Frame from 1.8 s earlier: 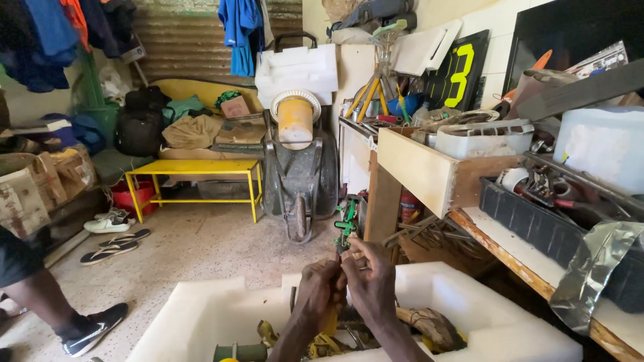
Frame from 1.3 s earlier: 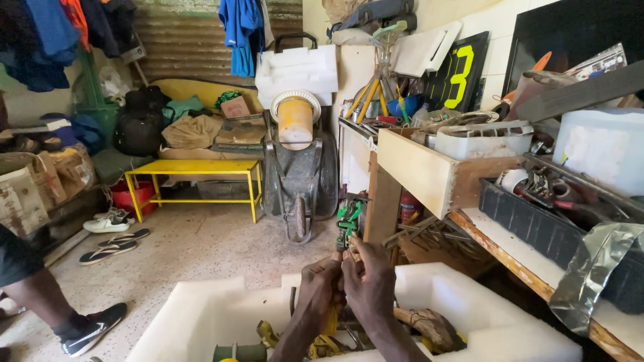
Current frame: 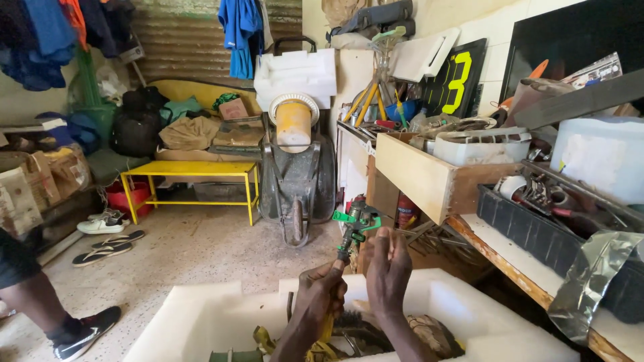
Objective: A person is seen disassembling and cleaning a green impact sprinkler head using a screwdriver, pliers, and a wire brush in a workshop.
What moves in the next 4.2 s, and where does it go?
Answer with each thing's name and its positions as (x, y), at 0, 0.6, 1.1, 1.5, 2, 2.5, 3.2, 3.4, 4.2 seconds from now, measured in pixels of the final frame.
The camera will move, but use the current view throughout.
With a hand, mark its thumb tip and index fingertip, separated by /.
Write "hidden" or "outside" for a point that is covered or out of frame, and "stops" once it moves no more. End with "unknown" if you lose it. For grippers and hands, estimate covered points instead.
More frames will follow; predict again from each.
green and black impact sprinkler head: (355, 224) (364, 230) (361, 231) (369, 234) (379, 247) (352, 228) (330, 218) (345, 220) (333, 220)
yellow-handled screwdriver: (328, 320) (330, 327) (327, 322) (327, 325) (333, 325) (332, 314) (330, 299) (335, 306) (332, 293)
left hand: (342, 261)/(346, 280) (346, 270)/(356, 282) (350, 267)/(351, 285) (356, 272)/(361, 281) (365, 278)/(362, 308) (351, 266)/(354, 276) (341, 257)/(330, 279) (351, 260)/(340, 278) (326, 257)/(316, 237)
right hand: (385, 231)/(371, 236) (364, 251)/(363, 256) (384, 236)/(377, 245) (387, 238)/(384, 241) (380, 248)/(374, 247) (357, 253)/(361, 242) (322, 307)/(316, 292) (325, 312)/(321, 315) (320, 320)/(320, 313)

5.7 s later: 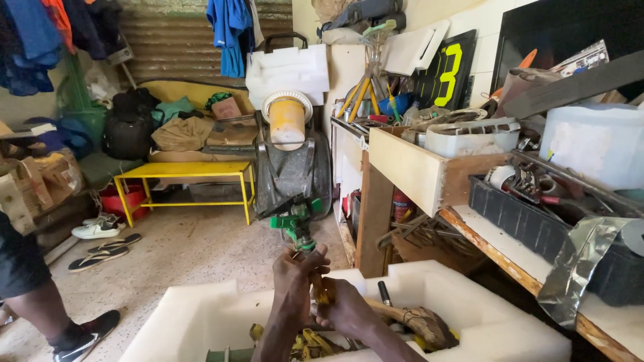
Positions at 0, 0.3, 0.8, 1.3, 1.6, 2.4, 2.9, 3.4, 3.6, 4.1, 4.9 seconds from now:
green and black impact sprinkler head: (298, 224) (307, 216) (335, 210) (333, 208) (329, 209) (331, 210) (333, 207) (319, 213) (339, 210) (325, 211) (324, 216)
yellow-handled screwdriver: (320, 289) (321, 289) (327, 279) (328, 278) (327, 281) (326, 281) (330, 282) (322, 282) (329, 278) (326, 286) (329, 278)
left hand: (325, 250)/(320, 256) (315, 251)/(324, 232) (321, 246)/(323, 240) (323, 235)/(325, 242) (327, 236)/(332, 236) (323, 237)/(316, 232) (335, 237)/(326, 241) (332, 238)/(320, 238) (329, 232)/(332, 244) (348, 243)/(322, 235) (339, 237)/(338, 228)
right hand: (316, 311)/(309, 301) (319, 307)/(315, 302) (313, 298)/(315, 293) (317, 303)/(314, 298) (315, 303)/(313, 301) (318, 303)/(315, 303) (316, 304)/(315, 300) (320, 306)/(312, 300) (325, 301)/(316, 292) (322, 304)/(314, 290) (323, 297)/(317, 292)

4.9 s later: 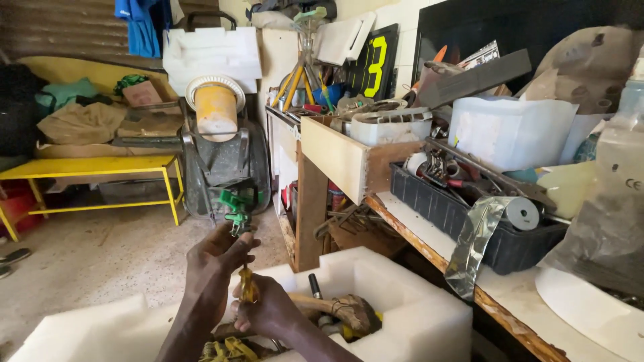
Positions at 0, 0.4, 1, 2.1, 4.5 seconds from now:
green and black impact sprinkler head: (236, 213) (239, 208) (233, 214) (216, 220) (263, 260)
yellow-handled screwdriver: (247, 282) (246, 288) (243, 291) (238, 290) (288, 333)
left hand: (251, 237)/(252, 226) (248, 242)/(250, 233) (237, 243)/(231, 229) (240, 241)/(240, 238) outside/(178, 331)
right hand: (239, 303)/(233, 298) (234, 303)/(235, 301) (236, 295)/(233, 305) (237, 297)/(241, 302) outside/(272, 349)

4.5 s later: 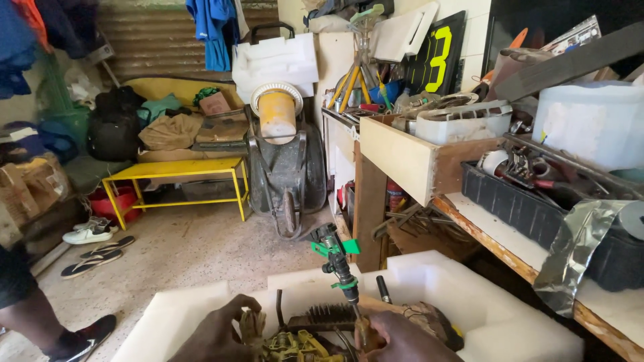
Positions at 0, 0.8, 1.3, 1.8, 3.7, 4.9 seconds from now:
green and black impact sprinkler head: (335, 256) (335, 258) (331, 254) (327, 255) (329, 252) (341, 241)
yellow-handled screwdriver: (361, 328) (360, 328) (357, 325) (355, 326) (356, 322) (363, 314)
small bundle of tan twine: (252, 325) (275, 320) (275, 320) (275, 320) (275, 320) hidden
right hand: (350, 361)/(345, 341) (352, 356)/(343, 343) (353, 353)/(357, 346) (351, 356)/(353, 348) (350, 350)/(336, 333) (356, 342)/(359, 336)

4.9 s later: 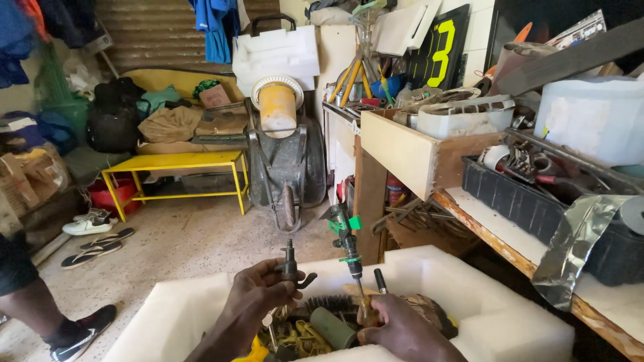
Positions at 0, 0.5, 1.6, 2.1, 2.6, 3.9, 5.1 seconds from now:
green and black impact sprinkler head: (344, 233) (343, 237) (301, 250) (345, 308) (328, 310) stops
yellow-handled screwdriver: (365, 306) (367, 303) (415, 302) (402, 288) (378, 263) (383, 285) (370, 256)
black plastic sprinkler nozzle part: (291, 268) (320, 256) (285, 271) (315, 308) (311, 250) (292, 272) (289, 274)
left hand: (293, 286)/(295, 269) (335, 271)/(329, 260) (311, 284)/(298, 268) (333, 335)/(327, 309) (314, 250)/(318, 258) (284, 256)/(302, 263) (268, 252)/(287, 277)
right hand: (358, 333)/(360, 327) (361, 332)/(365, 322) (435, 312)/(430, 296) (393, 315)/(399, 313) (381, 275)/(381, 267) (424, 267)/(404, 282) (389, 239)/(387, 245)

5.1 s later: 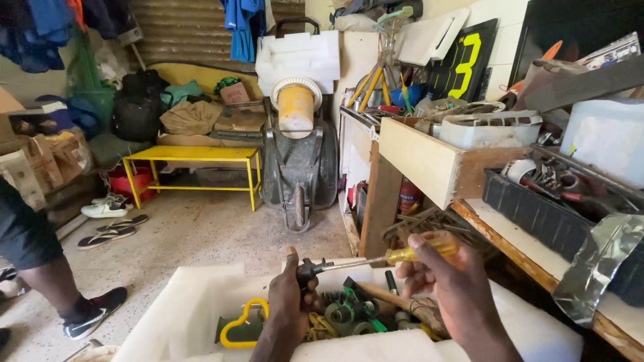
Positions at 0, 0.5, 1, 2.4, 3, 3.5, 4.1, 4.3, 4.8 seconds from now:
yellow-handled screwdriver: (392, 257) (367, 289) (358, 233) (363, 297) (356, 304) (354, 306) stops
black plastic sprinkler nozzle part: (309, 269) (317, 278) (340, 242) (303, 256) (291, 250) (290, 258) (287, 256) stops
left hand: (290, 247)/(307, 272) (305, 250)/(312, 274) (325, 223)/(335, 233) (309, 239)/(302, 243) (290, 254)/(295, 240) (281, 250)/(287, 239) (265, 245)/(286, 246) stops
right hand: (412, 243)/(410, 248) (343, 282)/(339, 274) (347, 255)/(347, 255) (364, 309)/(363, 289) (357, 317)/(356, 299) stops

